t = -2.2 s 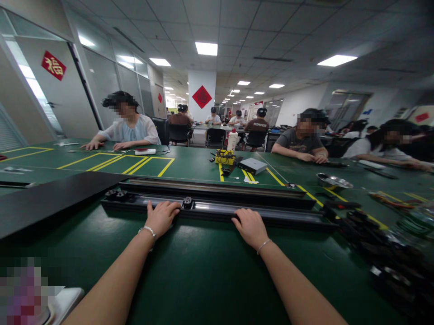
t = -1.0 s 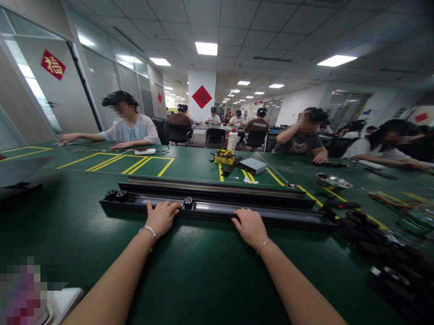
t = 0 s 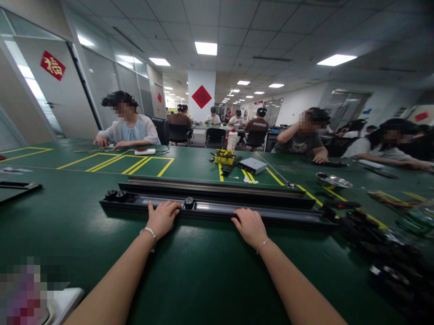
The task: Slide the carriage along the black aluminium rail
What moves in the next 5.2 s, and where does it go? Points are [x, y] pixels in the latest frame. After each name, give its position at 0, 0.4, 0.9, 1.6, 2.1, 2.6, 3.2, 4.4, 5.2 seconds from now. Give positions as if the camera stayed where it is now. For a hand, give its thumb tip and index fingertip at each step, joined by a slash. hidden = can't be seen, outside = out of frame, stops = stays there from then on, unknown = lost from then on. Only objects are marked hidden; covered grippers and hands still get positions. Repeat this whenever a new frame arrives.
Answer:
left hand: [177, 210]/[181, 209] [177, 209]/[181, 209] [177, 210]/[181, 209] [182, 211]/[182, 210] [182, 211]/[183, 210] [182, 211]/[184, 210] [182, 211]/[185, 210] [187, 212]/[185, 211] [188, 211]/[186, 212]

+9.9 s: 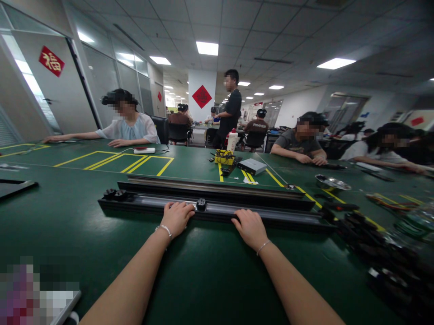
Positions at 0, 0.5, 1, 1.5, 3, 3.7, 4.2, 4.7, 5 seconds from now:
right hand: [233, 219]/[235, 217] [234, 219]/[235, 217] [234, 219]/[235, 217] [233, 219]/[235, 218] [230, 226]/[221, 212] stops

